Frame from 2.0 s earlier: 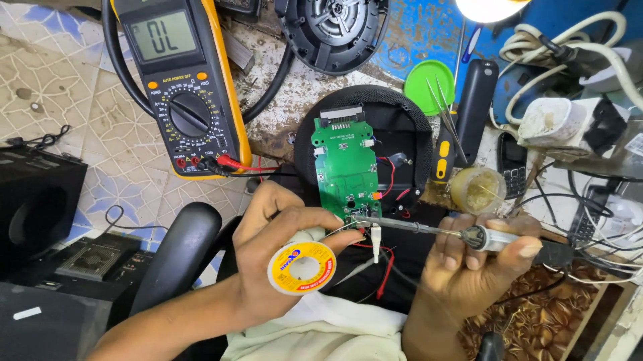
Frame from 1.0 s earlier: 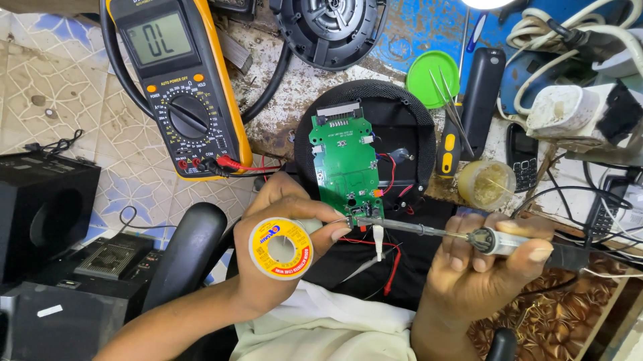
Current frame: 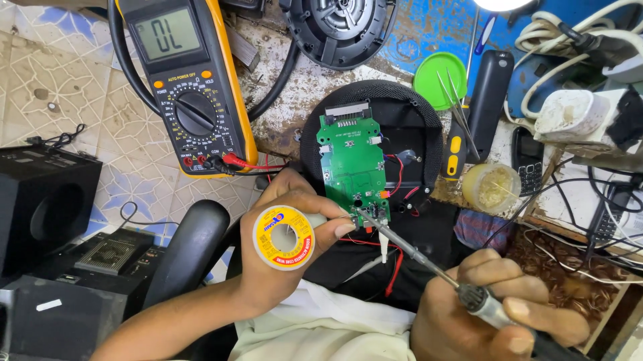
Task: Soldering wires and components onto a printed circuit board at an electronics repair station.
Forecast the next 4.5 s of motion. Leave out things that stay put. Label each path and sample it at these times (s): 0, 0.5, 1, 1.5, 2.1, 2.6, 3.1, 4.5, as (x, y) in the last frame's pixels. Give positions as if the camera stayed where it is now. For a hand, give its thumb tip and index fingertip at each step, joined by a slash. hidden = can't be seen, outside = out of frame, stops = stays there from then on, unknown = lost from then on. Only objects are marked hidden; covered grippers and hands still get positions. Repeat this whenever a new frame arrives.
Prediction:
soldering iron: (470, 297) (459, 309) (456, 310) (455, 311) (466, 311) (468, 302) (465, 303) (468, 294)
right hand: (527, 340)/(517, 312) (510, 350)/(492, 321) (502, 353)/(490, 321) (503, 348)/(490, 319) (519, 348)/(502, 326) (522, 341)/(512, 317) (511, 341)/(507, 316) (524, 328)/(512, 302)

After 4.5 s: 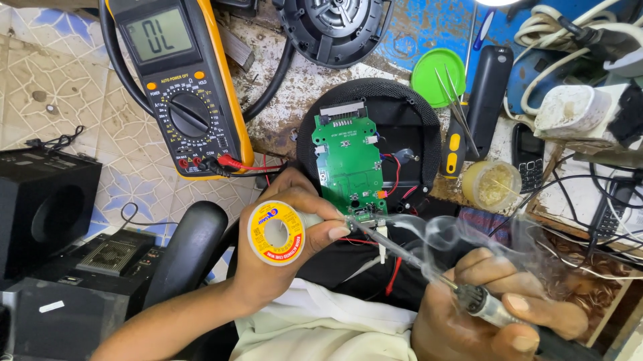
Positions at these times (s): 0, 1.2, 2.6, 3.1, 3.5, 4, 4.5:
soldering iron: (469, 298) (468, 300) outside outside outside (526, 323) (510, 295)
solder wire spool with yellow label: (276, 233) (277, 233) (279, 116) (283, 62) (300, 95) (307, 91) (307, 91)
left hand: (345, 226)/(339, 220) (346, 227)/(340, 222) (294, 133)/(282, 85) (307, 95)/(287, 41) (289, 121)/(301, 99) (324, 215)/(330, 211) (332, 218)/(349, 205)
right hand: (527, 333)/(515, 305) (524, 344)/(516, 311) outside outside outside outside/(541, 355) (510, 355)/(527, 325)

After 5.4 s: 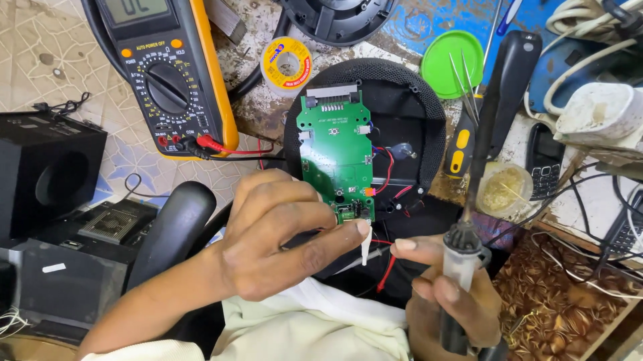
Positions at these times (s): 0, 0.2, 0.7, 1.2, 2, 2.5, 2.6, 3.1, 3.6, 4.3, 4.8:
soldering iron: (462, 239) (443, 223) (438, 219) (426, 219) (447, 210) (420, 202) (418, 198) (439, 203) (476, 216) (451, 202) (417, 189)
left hand: (346, 229)/(362, 224) (353, 237)/(374, 227) (349, 234)/(369, 223) (360, 267)/(339, 237) (360, 249)/(365, 239) (363, 246)/(365, 234) (363, 244)/(366, 232) (355, 230)/(352, 223) (355, 222)/(353, 211) (344, 220)/(358, 207) (349, 222)/(360, 215)
right hand: (442, 281)/(408, 249) (382, 275)/(417, 269) (404, 258)/(385, 234) (371, 254)/(408, 261) (383, 251)/(424, 261) (377, 241)/(402, 249) (393, 251)/(385, 235) (396, 242)/(420, 253) (415, 253)/(455, 262) (402, 245)/(431, 248) (372, 227)/(401, 236)

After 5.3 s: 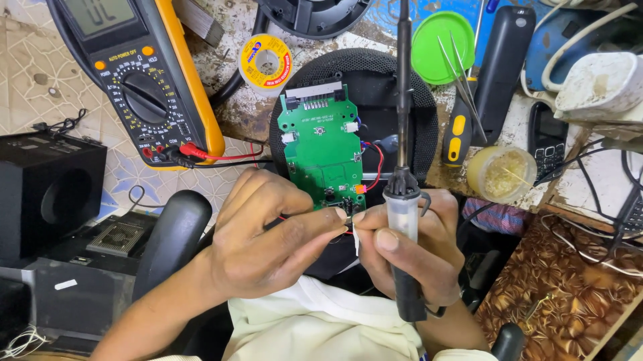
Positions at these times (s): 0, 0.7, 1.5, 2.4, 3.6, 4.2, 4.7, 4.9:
soldering iron: (402, 186) (454, 191) (467, 197) (416, 191) (444, 195) (455, 202) (457, 211) (460, 215)
left hand: (334, 229)/(337, 214) (326, 218)/(342, 207) (336, 216)/(341, 217) (333, 234)/(351, 233) (342, 228)/(343, 223) (334, 236)/(343, 228) (341, 241)/(350, 228) (344, 241)/(350, 225)
right hand: (367, 220)/(386, 237) (402, 236)/(424, 239) (413, 249)/(437, 244) (367, 233)/(392, 241) (392, 238)/(413, 239) (401, 248)/(426, 249) (411, 256)/(431, 259) (412, 257)/(424, 259)

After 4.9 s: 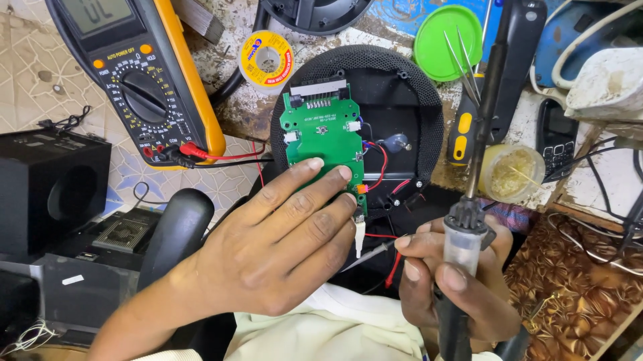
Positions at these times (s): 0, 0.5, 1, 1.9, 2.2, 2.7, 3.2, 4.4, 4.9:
soldering iron: (466, 217) (474, 232) (510, 288) (519, 295) (523, 302) (529, 304) (518, 304) (495, 258) (542, 275)
left hand: (346, 243)/(352, 227) (347, 239)/(351, 224) (330, 234)/(344, 223) (334, 231)/(338, 219) (348, 217)/(326, 218) (346, 219)/(330, 213) (343, 218)/(329, 216) (336, 219)/(327, 215) (335, 219)/(321, 217)
right hand: (416, 259)/(428, 262) (435, 282)/(435, 280) (553, 291)/(578, 326) (606, 257)/(570, 286) (623, 301)/(585, 292) outside/(590, 333) (604, 359)/(588, 332) (567, 303)/(574, 284) (594, 212)/(626, 220)

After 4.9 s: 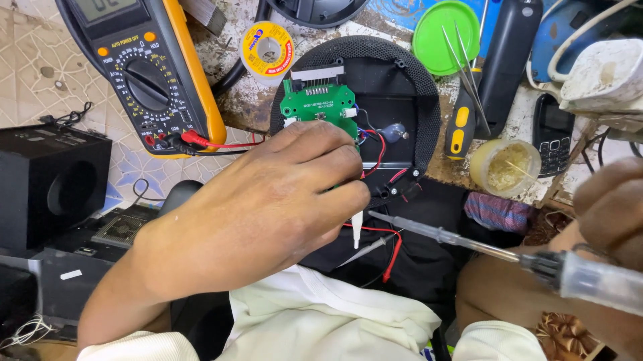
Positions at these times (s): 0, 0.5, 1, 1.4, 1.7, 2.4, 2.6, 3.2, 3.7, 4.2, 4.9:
soldering iron: (545, 267) (638, 271) (541, 305) (508, 278) (501, 270) outside outside hidden outside outside (504, 259)
left hand: (344, 207)/(332, 203) (351, 202)/(329, 201) (351, 201)/(324, 205) (354, 201)/(323, 207) (352, 208)/(325, 207) (357, 211)/(325, 214) (362, 224)/(338, 217) (363, 225)/(344, 219) (357, 219)/(339, 218) (355, 210)/(326, 210) (356, 205)/(329, 206)
right hand: (597, 206)/(629, 213) (609, 344)/(600, 330) outside/(587, 323) (596, 323)/(582, 299) (585, 308)/(605, 302) outside outside outside outside outside (599, 308)/(564, 276)

